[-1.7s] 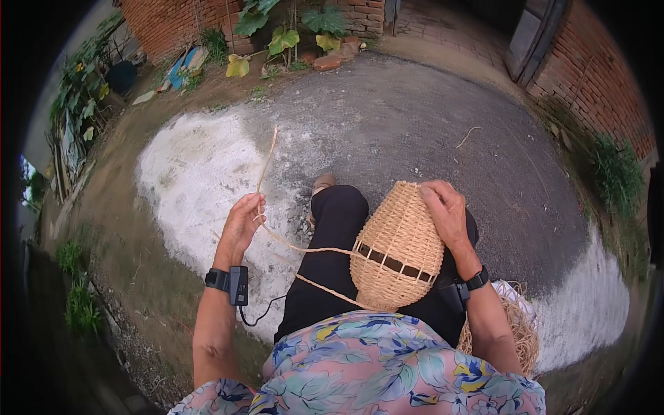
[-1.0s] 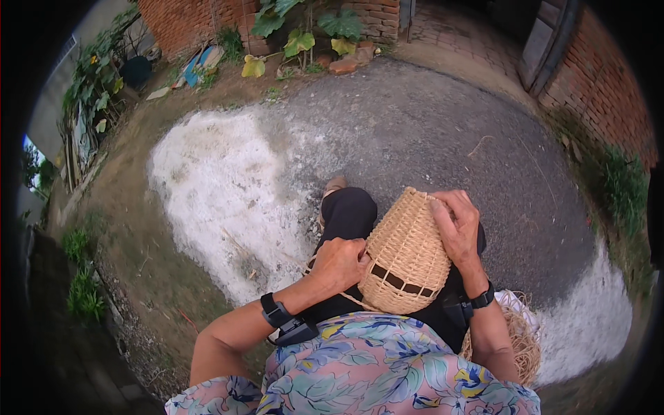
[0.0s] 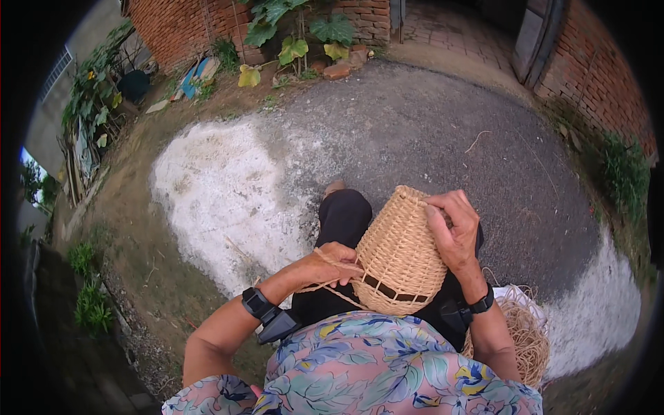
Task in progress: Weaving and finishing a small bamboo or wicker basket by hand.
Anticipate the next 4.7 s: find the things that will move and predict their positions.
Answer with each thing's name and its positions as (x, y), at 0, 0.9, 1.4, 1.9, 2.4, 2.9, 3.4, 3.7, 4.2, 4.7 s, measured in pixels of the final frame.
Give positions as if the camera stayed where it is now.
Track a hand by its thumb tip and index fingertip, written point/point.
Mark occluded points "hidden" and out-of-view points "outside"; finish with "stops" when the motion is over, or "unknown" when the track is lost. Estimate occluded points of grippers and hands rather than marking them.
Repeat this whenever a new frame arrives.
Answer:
small woven basket: (400, 252) (408, 246) (405, 245) (404, 244) (402, 244) (400, 243) (401, 242) (400, 238) (401, 235) (399, 244)
tan weaving strand: (330, 260) (393, 286) (354, 246) (370, 267) (433, 282) (321, 234) (315, 217) (320, 230) stops
tan weaving strand: (340, 295) (340, 295) (340, 295) (340, 295) (340, 295) (340, 295) (340, 295) (340, 295) (359, 301) (326, 259)
left hand: (362, 267)/(356, 277) (371, 246)/(367, 247) (341, 239)/(344, 236) (366, 242)/(366, 241) (381, 266)/(373, 270) (278, 201)/(281, 204) (292, 193)/(290, 189) (341, 254)/(339, 251) (349, 309)/(344, 306) (323, 271)/(325, 267)
right hand: (430, 210)/(430, 205) (442, 198)/(444, 198) (447, 201)/(447, 201) (448, 201)/(448, 200) (414, 186)/(417, 183) (410, 183)/(412, 183) (410, 183)/(412, 183) (427, 206)/(427, 197) (434, 247)/(429, 244) (439, 263)/(436, 257)

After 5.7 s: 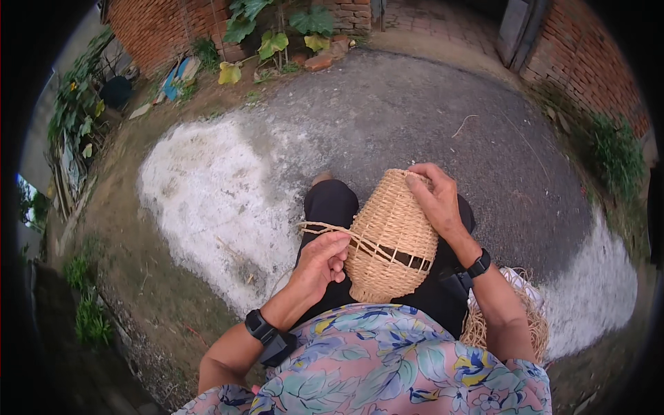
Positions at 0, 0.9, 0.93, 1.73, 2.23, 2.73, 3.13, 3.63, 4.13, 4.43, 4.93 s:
tan weaving strand: (337, 232) (356, 222) (356, 221) (325, 243) (354, 244) (339, 221) (323, 239) (277, 253) (341, 252) (306, 228) (315, 227)
left hand: (347, 244)/(348, 239) (368, 256)/(360, 247) (368, 253)/(360, 243) (322, 241)/(319, 240) (358, 242)/(351, 233) (371, 244)/(367, 222) (338, 230)/(330, 217) (213, 251)/(209, 252) (341, 255)/(340, 250) (306, 234)/(310, 240) (320, 236)/(327, 238)
right hand: (411, 181)/(413, 174) (407, 182)/(411, 173) (407, 183)/(410, 173) (413, 183)/(413, 175) (415, 183)/(415, 175) (401, 177)/(404, 176) (400, 177)/(401, 177) (401, 179)/(402, 179) (393, 175)/(403, 180) (394, 175)/(405, 179) (404, 177)/(414, 182)

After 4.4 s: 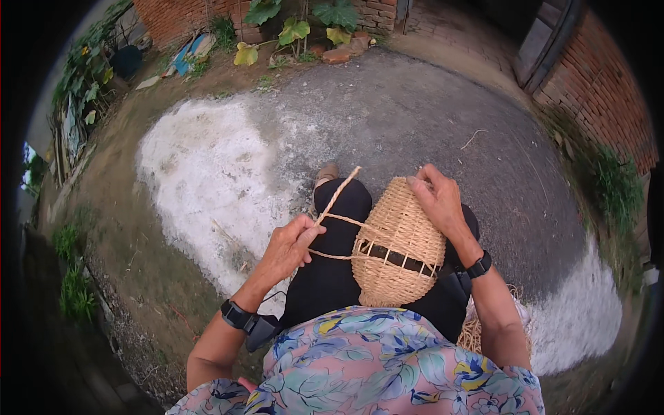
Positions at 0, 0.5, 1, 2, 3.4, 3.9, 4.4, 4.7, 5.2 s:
tan weaving strand: (317, 224) (331, 225) (356, 263) (343, 269) (359, 296) (334, 241) (401, 265) stops
left hand: (314, 229)/(316, 235) (329, 234)/(335, 236) (360, 256)/(357, 258) (344, 240)/(348, 240) (373, 247)/(373, 251) (255, 202)/(252, 187) (364, 263)/(361, 259) (373, 260)/(370, 251) (376, 253)/(375, 246)
right hand: (410, 181)/(419, 185) (420, 183)/(428, 190) (423, 189)/(432, 193) (432, 186)/(440, 196) (421, 178)/(425, 187) stops

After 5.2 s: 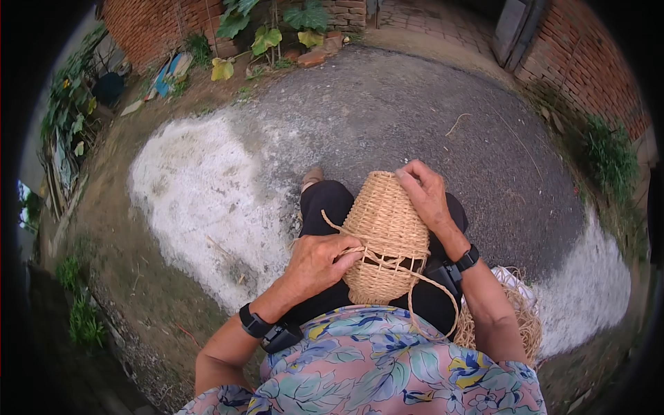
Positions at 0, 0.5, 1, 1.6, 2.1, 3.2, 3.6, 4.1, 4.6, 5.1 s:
tan weaving strand: (389, 265) (389, 264) (388, 263) (387, 262) (390, 263) (390, 262) (392, 263) (391, 263) (392, 261) (364, 247)
left hand: (358, 254)/(357, 247) (338, 249)/(336, 240) (340, 250)/(340, 245) (339, 248)/(338, 236) (350, 255)/(355, 249) (346, 254)/(350, 248) (351, 253)/(355, 245) (360, 258)/(360, 245) stops
right hand: (399, 174)/(404, 181) (400, 174)/(404, 181) (402, 173)/(405, 181) (407, 174)/(409, 182) (408, 173)/(410, 181) (407, 177)/(406, 180) (408, 178)/(406, 181) (408, 178)/(406, 181) (415, 178)/(416, 178) (383, 256)/(384, 244)

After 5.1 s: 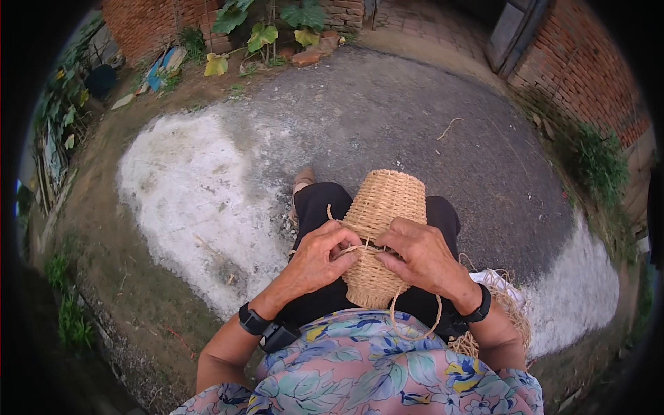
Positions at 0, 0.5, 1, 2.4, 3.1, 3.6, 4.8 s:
tan weaving strand: (363, 249) (360, 245) (396, 251) (367, 246) (356, 251) (357, 248) (375, 233)
left hand: (355, 257)/(356, 245) (343, 245)/(348, 229) (356, 249)/(356, 237) (348, 247)/(355, 235) (349, 241)/(355, 244) (354, 246)/(353, 241) (369, 225)/(369, 219)
right hand: (382, 258)/(383, 246) (383, 254)/(384, 246) (392, 238)/(396, 235) (381, 257)/(381, 248) (375, 257)/(377, 251) (371, 250)/(370, 241) (389, 227)/(376, 217)

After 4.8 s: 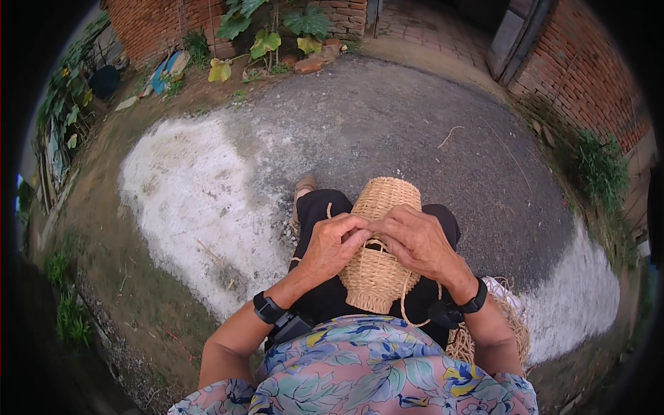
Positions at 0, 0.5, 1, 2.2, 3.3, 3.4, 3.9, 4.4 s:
tan weaving strand: (373, 242) (378, 246) (303, 247) (380, 237) (387, 228) (387, 230) (381, 232) (374, 238)
left hand: (368, 234)/(367, 228) (332, 242)/(323, 247) (242, 243)/(234, 244) (374, 224)/(378, 223) (387, 232)/(383, 229) (384, 230)/(379, 228) (374, 234)/(386, 224) (374, 227)/(363, 233)
right hand: (387, 235)/(374, 226) (393, 234)/(394, 230) (392, 231)/(393, 232) (396, 250)/(396, 243) (392, 239)/(396, 233) (389, 239)/(394, 235) (386, 234)/(389, 231) (382, 243)/(395, 238)

